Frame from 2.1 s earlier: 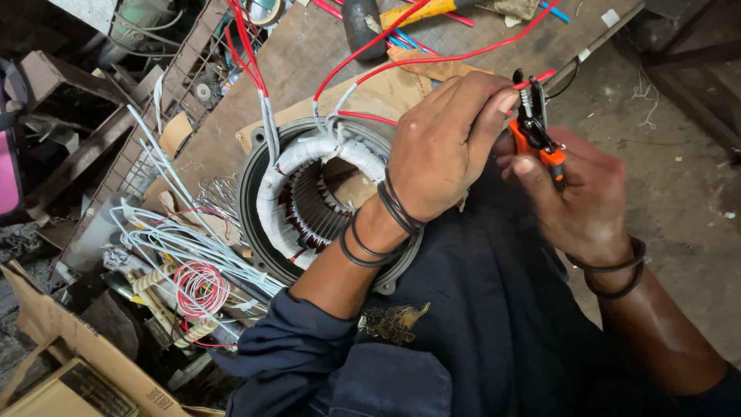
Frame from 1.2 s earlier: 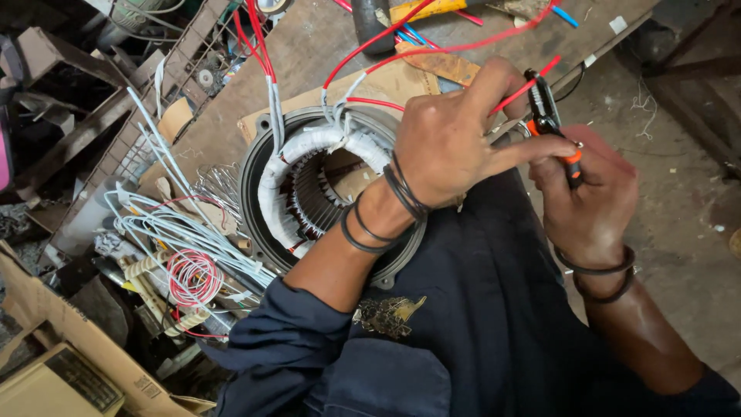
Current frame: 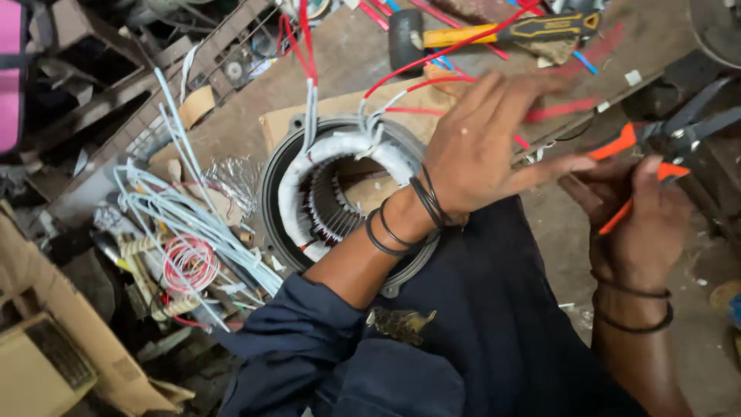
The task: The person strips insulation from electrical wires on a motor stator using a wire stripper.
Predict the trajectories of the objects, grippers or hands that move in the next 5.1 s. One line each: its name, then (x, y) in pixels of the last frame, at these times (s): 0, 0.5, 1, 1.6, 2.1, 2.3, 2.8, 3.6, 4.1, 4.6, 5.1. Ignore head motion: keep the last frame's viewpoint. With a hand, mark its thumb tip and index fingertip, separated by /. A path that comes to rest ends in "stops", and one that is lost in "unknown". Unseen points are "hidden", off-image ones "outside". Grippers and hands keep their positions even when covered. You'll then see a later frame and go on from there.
orange-handled wire stripper: (660, 145) (633, 159) (616, 175) (701, 214) (680, 243) (674, 232) (687, 248) (673, 268) (660, 274) (658, 279) (656, 278)
single red lead wire: (567, 67) outside stops
bunch of red lead wires: (303, 44) (309, 32) (442, 67) (664, 125) (688, 138) (669, 134) (624, 157) (608, 188) (597, 191) (592, 194) (609, 197)
left hand: (581, 158)/(552, 82) outside/(265, 3) outside (708, 148)/(705, 120) (724, 153)/(723, 136) (729, 161)/(724, 139) (668, 189)/(667, 181) (644, 226)/(670, 205) (626, 228)/(642, 209) (621, 234)/(630, 216) (648, 240)/(643, 226)
right hand: (661, 163)/(615, 167) (640, 170)/(600, 176) (599, 186)/(576, 186) (665, 221)/(647, 207) (647, 251)/(627, 228) (640, 243)/(637, 220) (650, 260)/(708, 248) (651, 270)/(703, 282) (638, 271)/(692, 281) (642, 273)/(693, 287) (639, 274)/(687, 288)

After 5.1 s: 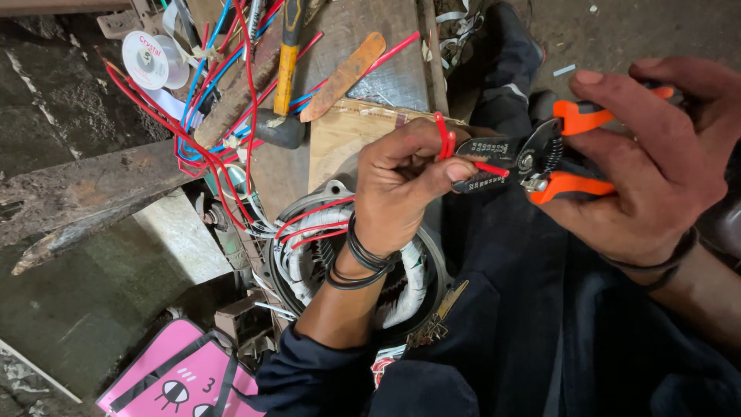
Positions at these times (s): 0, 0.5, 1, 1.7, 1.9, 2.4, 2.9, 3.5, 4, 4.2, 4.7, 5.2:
orange-handled wire stripper: (544, 155) (539, 155) (537, 156) (540, 158) (541, 159) (540, 157) (539, 154) (538, 151) (529, 150) stops
bunch of red lead wires: (448, 145) (448, 139) (450, 134) (451, 146) (452, 145) (448, 145) (444, 150) (440, 147) (430, 145) (429, 145) (439, 137) (442, 132)
left hand: (465, 170)/(457, 160) (467, 167)/(452, 160) (463, 157)/(460, 137) (463, 169)/(459, 144) (463, 166)/(456, 148) (465, 166)/(456, 152) (465, 165)/(453, 153) (460, 163)/(448, 150) (459, 158)/(441, 149) (460, 158)/(442, 148) (460, 158)/(457, 137) (458, 156)/(456, 137)
right hand: (532, 165)/(574, 133) (531, 165)/(569, 130) (533, 180)/(569, 153) (534, 164)/(578, 151) (520, 174)/(575, 141) (527, 168)/(572, 143) (532, 162)/(571, 147) (527, 167)/(565, 141) (529, 168)/(567, 144) (530, 167)/(564, 143) (529, 167)/(569, 146) (534, 175)/(573, 149)

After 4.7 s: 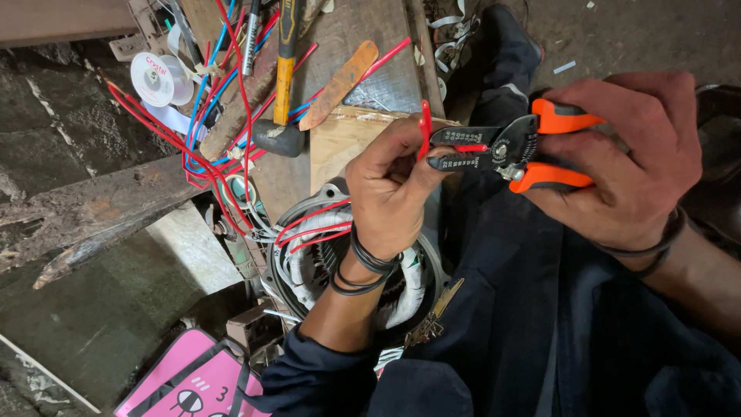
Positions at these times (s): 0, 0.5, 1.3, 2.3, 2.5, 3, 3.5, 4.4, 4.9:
orange-handled wire stripper: (519, 146) (519, 146) (519, 143) (513, 152) (512, 150) (506, 145) (502, 140) stops
bunch of red lead wires: (425, 137) (428, 132) (432, 131) (446, 159) (442, 161) (431, 156) (438, 135) (410, 133) (422, 142)
left hand: (446, 157)/(443, 136) (445, 155)/(443, 136) (448, 154)/(446, 136) (498, 177)/(438, 148) (496, 168)/(441, 146) (488, 150)/(428, 146) (477, 143)/(441, 115) (429, 123)/(423, 113) (482, 150)/(423, 118)
right hand: (518, 162)/(555, 140) (524, 171)/(559, 143) (536, 161)/(567, 145) (501, 174)/(514, 152) (497, 184)/(506, 163) (485, 174)/(494, 167) (491, 174)/(483, 149) (483, 173)/(486, 151) (486, 158)/(503, 145)

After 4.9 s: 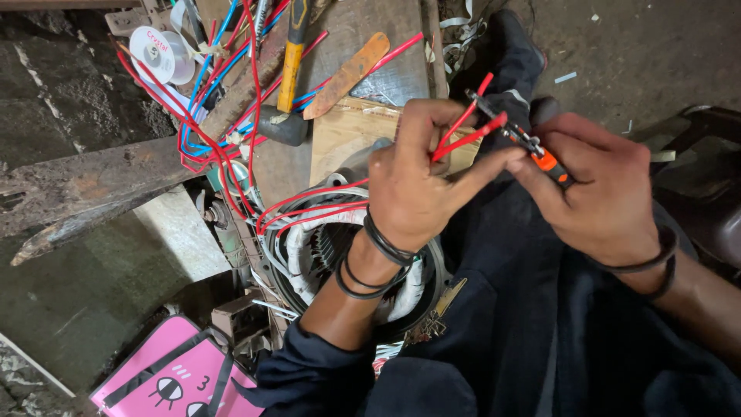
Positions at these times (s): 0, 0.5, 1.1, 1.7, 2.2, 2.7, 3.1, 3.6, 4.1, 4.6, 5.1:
orange-handled wire stripper: (528, 142) (544, 104) (552, 123) (528, 118) (536, 123) (557, 123) (540, 129) (542, 132) (544, 143) (545, 147) (546, 152)
bunch of red lead wires: (452, 139) (445, 136) (444, 98) (466, 92) (468, 95) (463, 117) (480, 111) (469, 127) (472, 143) (475, 146) (475, 152)
left hand: (511, 152)/(454, 114) (503, 132)/(439, 126) (426, 108)/(455, 117) (455, 113)/(459, 111) (439, 103)/(446, 107) (427, 95)/(398, 93) (493, 128)/(470, 99) (472, 129)/(472, 117) (476, 150)/(474, 131) (480, 153)/(475, 135) (474, 158)/(468, 141)
right hand: (510, 162)/(528, 151) (526, 141)/(519, 142) (521, 150)/(536, 122) (507, 151)/(540, 123) (516, 147)/(543, 138) (535, 143)/(549, 129) (521, 154)/(543, 141) (531, 150)/(570, 128) (546, 150)/(575, 133) (541, 152)/(575, 133) (532, 165)/(583, 134)

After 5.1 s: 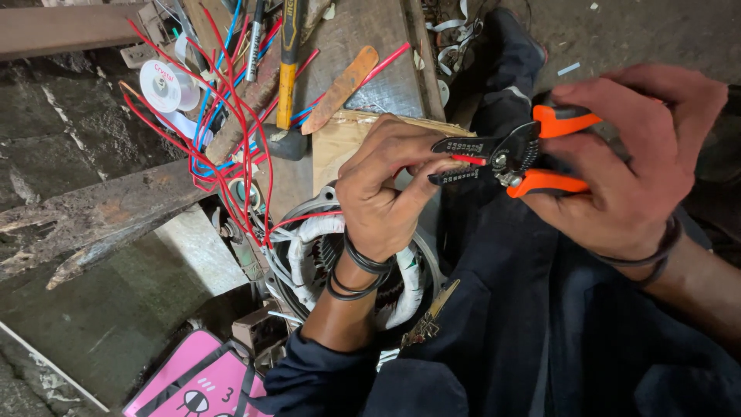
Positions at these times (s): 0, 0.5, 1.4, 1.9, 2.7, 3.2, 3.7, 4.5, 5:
orange-handled wire stripper: (519, 154) (516, 155) (512, 151) (515, 152) (514, 149) (514, 150) (514, 149) (503, 146) (505, 148)
bunch of red lead wires: (449, 159) (449, 161) (433, 155) (436, 160) (436, 158) (435, 159) (440, 159) (438, 138) (436, 139)
left hand: (449, 164)/(440, 149) (444, 172)/(437, 152) (449, 160)/(433, 145) (451, 166)/(437, 149) (450, 162)/(444, 149) (451, 157)/(438, 149) (461, 159)/(437, 148) (445, 143)/(441, 134) (487, 173)/(431, 140)
right hand: (507, 168)/(552, 135) (504, 170)/(549, 141) (516, 169)/(550, 147) (509, 168)/(548, 146) (521, 168)/(549, 140) (519, 172)/(560, 150) (526, 170)/(563, 152) (488, 173)/(523, 144) (506, 160)/(526, 149)

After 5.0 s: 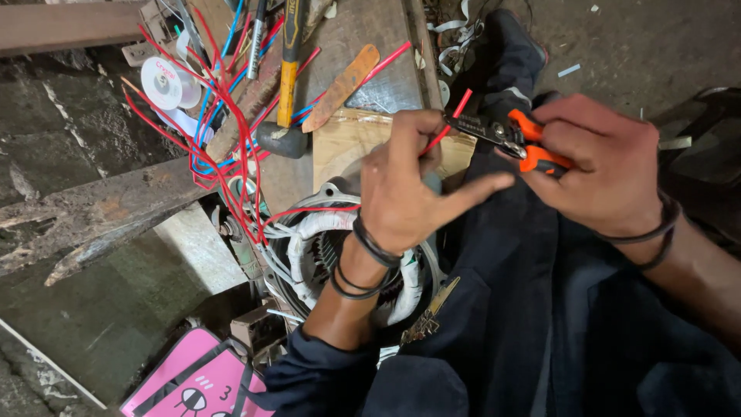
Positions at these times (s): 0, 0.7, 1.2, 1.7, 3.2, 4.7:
orange-handled wire stripper: (512, 141) (571, 90) (610, 92) (630, 109) (645, 111) (644, 108)
bunch of red lead wires: (443, 131) (444, 136) (355, 143) (217, 96) (235, 119) (233, 96)
left hand: (494, 165)/(438, 131) (506, 150)/(440, 129) (363, 148)/(337, 117) (217, 124)/(219, 108) (213, 102)/(181, 98) (189, 47)/(216, 45)
right hand: (513, 154)/(533, 142) (564, 112)/(546, 108) (605, 107)/(574, 105) (617, 112)/(596, 116) (614, 131)/(605, 125) (613, 128)/(602, 122)

